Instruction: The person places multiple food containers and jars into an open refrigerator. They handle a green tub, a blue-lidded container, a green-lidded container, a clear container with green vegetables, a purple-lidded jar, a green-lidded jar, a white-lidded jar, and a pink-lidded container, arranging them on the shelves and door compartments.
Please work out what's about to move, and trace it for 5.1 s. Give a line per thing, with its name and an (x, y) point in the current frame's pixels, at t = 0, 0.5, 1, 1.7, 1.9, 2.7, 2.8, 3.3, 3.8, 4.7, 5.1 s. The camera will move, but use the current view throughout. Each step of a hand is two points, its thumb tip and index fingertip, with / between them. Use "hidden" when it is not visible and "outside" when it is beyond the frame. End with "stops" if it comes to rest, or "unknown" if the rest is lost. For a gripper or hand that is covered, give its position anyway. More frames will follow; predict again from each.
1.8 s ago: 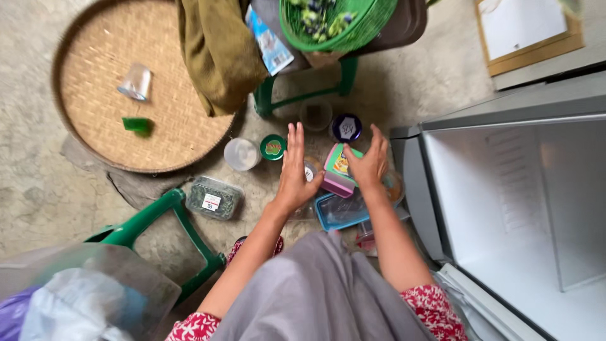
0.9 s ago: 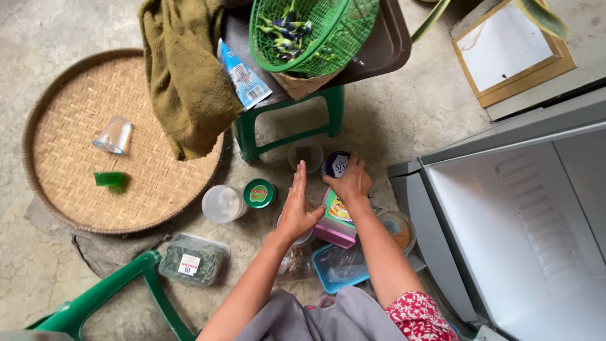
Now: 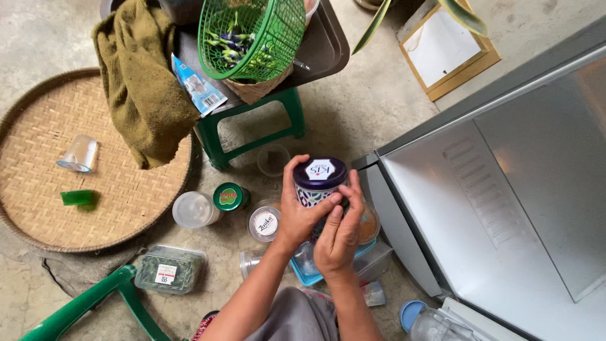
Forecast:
purple-lidded patterned tin: (318, 188) (368, 234) hidden hidden hidden hidden hidden hidden hidden hidden hidden
left hand: (339, 197)/(308, 156) (401, 259)/(372, 149) unknown
right hand: (339, 204)/(348, 180) (398, 194)/(371, 171) (586, 314)/(498, 211) unknown

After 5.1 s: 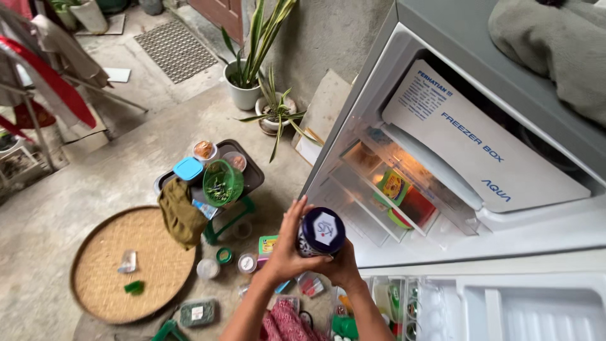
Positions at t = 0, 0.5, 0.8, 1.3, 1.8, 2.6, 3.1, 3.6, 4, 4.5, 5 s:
purple-lidded patterned tin: (320, 234) (363, 180) (376, 171) (379, 171) (391, 165) (396, 164) (406, 163) hidden hidden hidden hidden
tall green can: (224, 256) (224, 256) (224, 256) (224, 256) (224, 256) (224, 256) (224, 256) (224, 256) (224, 256) (224, 256) (225, 275)
small grey cloth: hidden hidden hidden (383, 205) (390, 200) (398, 192) (390, 190) (380, 188) (270, 244) hidden hidden
left hand: (328, 261)/(303, 199) (371, 215)/(349, 186) (385, 208)/(372, 180) (375, 220)/(367, 198) (377, 209)/(372, 190) (370, 216)/(367, 201) (354, 225)/(351, 210) (314, 242)/(299, 221) (248, 271)/(224, 258) (225, 290)/(201, 282) (230, 289)/(203, 278)
right hand: (305, 258)/(316, 229) (349, 210)/(366, 197) (372, 193)/(392, 187) (386, 176)/(405, 174) (396, 166)/(415, 162) (409, 162)/(425, 161) (428, 165)/(434, 161) (383, 187)/(382, 184) (266, 242)/(269, 241) (229, 288)/(222, 266) (227, 283)/(226, 261)

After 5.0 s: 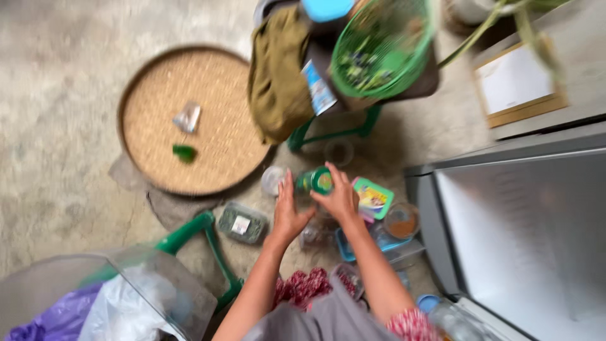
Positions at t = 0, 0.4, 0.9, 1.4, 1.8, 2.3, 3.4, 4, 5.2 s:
tall green can: (314, 181) (469, 288) hidden hidden hidden hidden hidden hidden outside
left hand: (315, 208)/(286, 169) outside unknown
right hand: (313, 194)/(328, 163) outside/(573, 296) unknown

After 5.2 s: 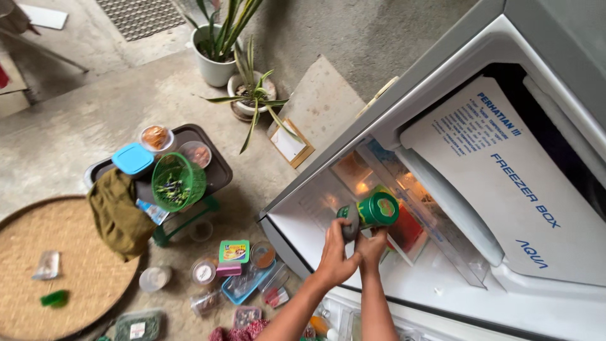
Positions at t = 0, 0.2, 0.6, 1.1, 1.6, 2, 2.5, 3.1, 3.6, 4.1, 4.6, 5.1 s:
tall green can: (369, 211) (368, 199) (382, 182) (385, 176) (388, 174) (388, 177) (393, 178) stops
clear jar with white contents: (155, 278) (155, 278) (155, 278) (155, 278) (155, 278) (155, 278) (155, 278) (155, 278) (155, 278) (181, 270) (236, 266) (255, 297)
small grey cloth: (350, 224) (345, 227) (317, 240) (330, 267) (329, 269) (321, 270) (286, 271) (189, 294) (128, 302) (136, 292) (208, 246) (245, 269)
left hand: (357, 252)/(346, 222) (342, 250)/(338, 225) (317, 259)/(313, 236) (324, 283)/(325, 262) (325, 286)/(326, 264) (318, 286)/(318, 265) (285, 285)/(281, 268) (194, 302)/(178, 292) (134, 305)/(120, 305) (165, 296)/(140, 284) (240, 304)/(215, 251) (235, 322)/(259, 258)
right hand: (352, 222)/(369, 213) (353, 208)/(373, 205) (373, 184)/(394, 182) (389, 169)/(407, 166) (396, 162)/(413, 161) (396, 161)/(415, 160) (376, 185)/(406, 184) (236, 247)/(248, 240) (165, 297)/(162, 265) (176, 285)/(180, 254) (224, 290)/(239, 242) (291, 280)/(284, 250)

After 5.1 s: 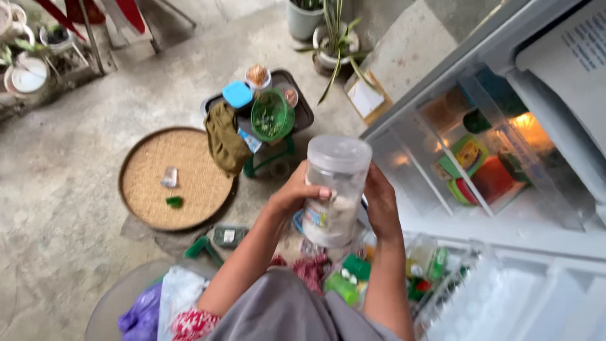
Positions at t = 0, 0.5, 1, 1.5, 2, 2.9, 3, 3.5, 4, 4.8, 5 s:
clear jar with white contents: (334, 189) (338, 185) (371, 197) (437, 222) (406, 179) (380, 186) (383, 188) (392, 188) (407, 171) (438, 121) (443, 106)
small grey cloth: (324, 174) (380, 192) hidden hidden hidden hidden hidden (367, 184) (350, 201) (334, 204) (334, 206)
left hand: (325, 191)/(341, 157) (331, 203)/(335, 155) (367, 239)/(364, 166) (425, 267)/(407, 192) (423, 229)/(393, 154) (404, 213)/(378, 161) (404, 215)/(376, 163) (401, 205)/(368, 173) (364, 201)/(353, 195) (347, 203)/(339, 200) (346, 203)/(338, 201)
right hand: (367, 175)/(361, 156) (390, 202)/(394, 185) (390, 197)/(384, 177) (407, 203)/(397, 180) (422, 201)/(413, 184) (366, 226)/(390, 179) (367, 224)/(388, 179) (373, 201)/(388, 179) (383, 178)/(416, 164) (422, 117)/(468, 117) (420, 108)/(469, 106)

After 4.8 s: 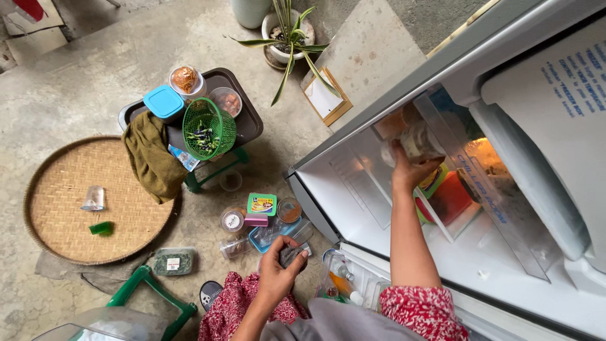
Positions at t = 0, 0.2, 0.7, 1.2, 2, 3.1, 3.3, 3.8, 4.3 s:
clear jar with white contents: (411, 144) (417, 128) (417, 132) (441, 147) (437, 147) hidden hidden hidden hidden
small grey cloth: (290, 256) (290, 256) (288, 257) (286, 261) (281, 268) (244, 239) (248, 230) stops
left hand: (306, 253)/(296, 250) (305, 253)/(296, 249) (303, 253)/(295, 249) (301, 257)/(291, 255) (296, 267)/(286, 262) (252, 236)/(245, 234) (255, 227)/(249, 226) (252, 227)/(247, 226) (250, 230)/(245, 229)
right hand: (394, 143)/(445, 146) (393, 132)/(446, 133) (396, 133)/(450, 138) (419, 145)/(468, 156) (412, 150)/(456, 159) (274, 213)/(285, 202) (268, 217)/(277, 196) (268, 219)/(276, 202) (268, 209)/(279, 197)

